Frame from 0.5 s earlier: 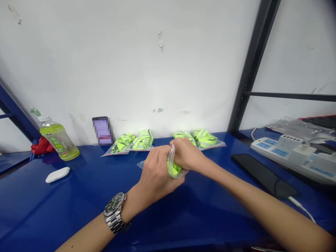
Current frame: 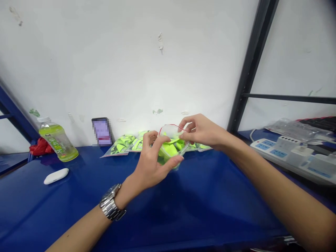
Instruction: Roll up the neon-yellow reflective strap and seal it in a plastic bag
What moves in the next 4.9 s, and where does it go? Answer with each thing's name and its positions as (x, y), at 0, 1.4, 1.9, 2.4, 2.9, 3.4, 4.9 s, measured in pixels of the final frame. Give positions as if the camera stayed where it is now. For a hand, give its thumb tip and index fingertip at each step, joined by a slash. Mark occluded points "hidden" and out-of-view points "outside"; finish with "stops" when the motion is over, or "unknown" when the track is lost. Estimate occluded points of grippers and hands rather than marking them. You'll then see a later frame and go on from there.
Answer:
clear zip bag with neon-yellow strap: (171, 148) (170, 154) (168, 155) (167, 156) (166, 158) (166, 160) (165, 163)
left hand: (179, 157)/(170, 142) (154, 139)/(152, 140) (150, 138)/(151, 140) (148, 142)/(148, 144) (154, 140)/(154, 145) (154, 144)/(152, 148) (160, 143)/(165, 146)
right hand: (180, 141)/(180, 136) (187, 140)/(188, 140) (187, 136)/(185, 137) (187, 137)/(187, 141) (184, 140)/(186, 142) (184, 143)/(185, 145) (182, 143)/(180, 146)

